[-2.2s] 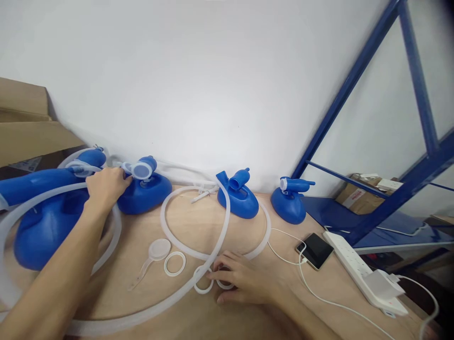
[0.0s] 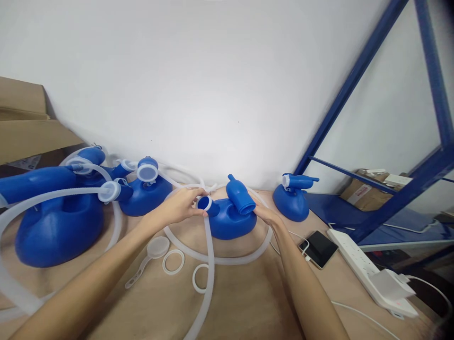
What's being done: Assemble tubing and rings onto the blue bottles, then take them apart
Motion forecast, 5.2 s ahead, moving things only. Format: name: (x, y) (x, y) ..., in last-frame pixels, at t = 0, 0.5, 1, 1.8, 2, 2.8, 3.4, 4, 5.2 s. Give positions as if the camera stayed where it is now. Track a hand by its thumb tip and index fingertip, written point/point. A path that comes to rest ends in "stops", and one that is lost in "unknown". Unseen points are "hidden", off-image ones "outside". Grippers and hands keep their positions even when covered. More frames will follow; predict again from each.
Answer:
blue bottle: (231, 222) (233, 223) (231, 231) (240, 229) (240, 230) (239, 232) (238, 230) (239, 225) (239, 225)
blue funnel cup with handle: (240, 196) (241, 196) (240, 202) (251, 202) (250, 202) (247, 202) (253, 207) (235, 209) (235, 211)
white ring: (204, 203) (206, 209) (209, 215) (212, 207) stops
white ring: (173, 262) (173, 262) (173, 262) (173, 262) (175, 261) (207, 230) (211, 212) (222, 210) (215, 203)
right hand: (241, 201)/(236, 193) (243, 201)/(236, 189) (240, 207)/(234, 193) (248, 222)/(254, 179) (245, 227)/(246, 181) (238, 220)/(245, 184) (247, 229)/(243, 189) (220, 225)/(230, 197) (222, 222)/(224, 194)

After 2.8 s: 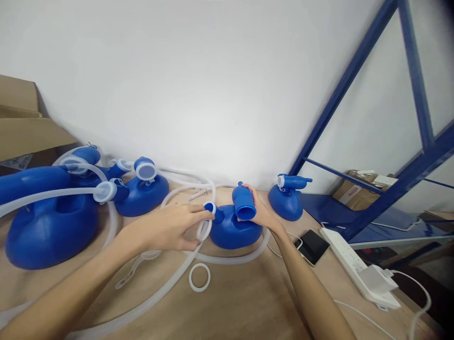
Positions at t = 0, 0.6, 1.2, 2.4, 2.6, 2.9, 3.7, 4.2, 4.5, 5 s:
blue funnel cup with handle: (243, 202) (248, 207) (231, 209) (231, 211) (231, 212) (231, 213) (227, 224) (252, 186) (246, 189) (233, 197)
white ring: (204, 230) (207, 212) (219, 210) (212, 203) (212, 206) (212, 208) (211, 222) (243, 184) (238, 189) (222, 199)
translucent lid with strap: (149, 255) (149, 255) (149, 255) (149, 255) (149, 255) (149, 255) (149, 255) (149, 255) (149, 255) (154, 247)
left hand: (196, 240)/(212, 221) (208, 222)/(217, 203) (222, 224)/(218, 197) (220, 210)/(220, 190) (221, 216)/(222, 191) (219, 218)/(221, 193) (222, 241)/(226, 186) (187, 297)/(206, 266) (195, 281)/(210, 270) (150, 238)/(156, 226)
right hand: (235, 220)/(241, 185) (242, 228)/(240, 190) (216, 225)/(226, 197) (218, 221)/(221, 194) (218, 222)/(218, 195) (217, 224)/(220, 196) (212, 227)/(210, 213) (246, 190)/(248, 177) (243, 194)/(242, 183) (245, 193)/(240, 193)

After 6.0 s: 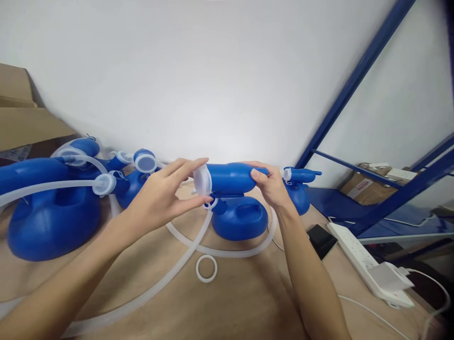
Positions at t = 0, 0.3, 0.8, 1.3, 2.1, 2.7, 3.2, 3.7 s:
blue funnel cup with handle: (231, 179) (232, 187) (232, 191) (200, 209) (212, 182) (218, 191) (214, 187) (211, 188)
translucent lid with strap: (201, 180) (187, 187) (191, 188) hidden (183, 180) (190, 186) (186, 189) (189, 183)
left hand: (210, 196)/(209, 157) (209, 207)/(209, 157) (211, 212)/(215, 162) (184, 199)/(202, 170) (208, 189)/(201, 172) (212, 185)/(209, 186) (212, 189)/(199, 198) (205, 189)/(209, 192)
right hand: (249, 169)/(239, 165) (253, 170)/(238, 172) (258, 176)/(233, 176) (208, 221)/(196, 191) (236, 172)/(225, 168) (217, 196)/(220, 200) (214, 194)/(216, 203) (217, 199)/(226, 205)

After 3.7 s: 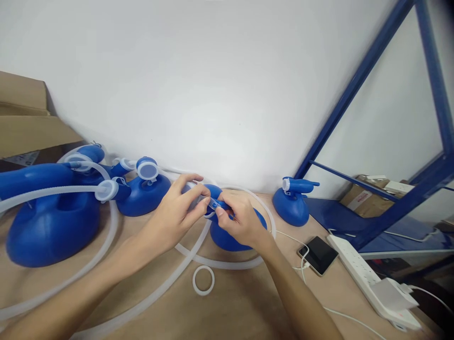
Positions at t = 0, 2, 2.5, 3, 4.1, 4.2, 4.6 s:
blue bottle: (231, 236) (231, 236) (231, 236) (231, 236) (231, 236) (240, 233) (240, 230)
blue funnel cup with handle: (211, 197) (137, 241) (146, 226) stops
translucent lid with strap: (190, 192) hidden (152, 209) stops
translucent corrugated tube with cap: (223, 264) (223, 264) (229, 263) (237, 261) (205, 277) (202, 278) (195, 284)
left hand: (205, 198)/(208, 201) (160, 223)/(165, 213) (196, 246)/(193, 233) (169, 219)/(174, 207) unknown
right hand: (216, 208)/(225, 215) (246, 197)/(246, 195) unknown

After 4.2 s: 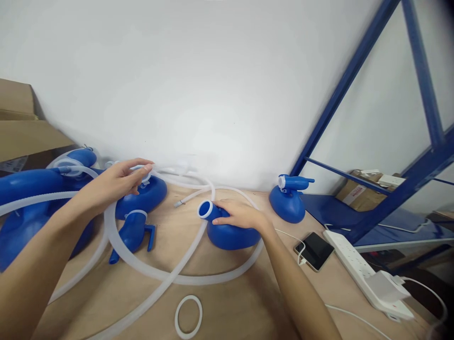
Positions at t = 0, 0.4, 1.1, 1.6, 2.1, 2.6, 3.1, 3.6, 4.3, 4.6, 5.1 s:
blue bottle: (233, 233) (234, 231) (233, 230) (227, 231) (224, 233) stops
translucent corrugated tube with cap: (197, 280) (190, 287) (194, 306) (200, 330) (211, 329) (209, 330) (240, 330) (241, 331) (236, 330) (236, 331) (238, 334)
left hand: (155, 169)/(154, 172) (147, 179)/(148, 180) (169, 195)/(173, 200) (198, 207)/(198, 199) (204, 217)/(195, 191) (202, 216)/(205, 189) (203, 216)/(207, 190) (202, 216)/(207, 202) (204, 215)/(208, 205) stops
right hand: (212, 223)/(208, 202) (216, 218)/(215, 201) (216, 216)/(216, 205) (207, 217)/(210, 207) (203, 218)/(208, 207) (203, 217)/(208, 207) (208, 205)/(207, 200) (211, 209)/(204, 205) stops

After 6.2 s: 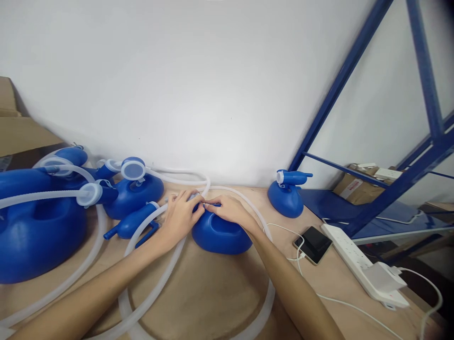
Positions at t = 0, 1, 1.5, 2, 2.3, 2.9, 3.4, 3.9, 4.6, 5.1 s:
blue bottle: (221, 234) (226, 226) stops
blue funnel cup with handle: (134, 222) (128, 228) (126, 229) (101, 223) (100, 213) (126, 190) (157, 180) (148, 171) (174, 184) (188, 216)
white ring: hidden hidden hidden (171, 233) (175, 221) stops
translucent lid with strap: (152, 205) hidden hidden (129, 196) (124, 183) (129, 172) (122, 166) (134, 169) (148, 172) (146, 194)
translucent corrugated tube with cap: (245, 333) (214, 296) (214, 296) (214, 296) (214, 296) (223, 294) (232, 294) (234, 277) (237, 293) (240, 310)
left hand: (200, 203)/(204, 202) (142, 221)/(159, 204) (141, 228)/(159, 203) (125, 211)/(135, 182) (122, 199)/(126, 173) (149, 194)/(142, 159) (152, 175)/(164, 157) (146, 156)/(171, 162) (181, 194)/(163, 165) (193, 227)/(179, 179)
right hand: (204, 206)/(200, 203) outside unknown

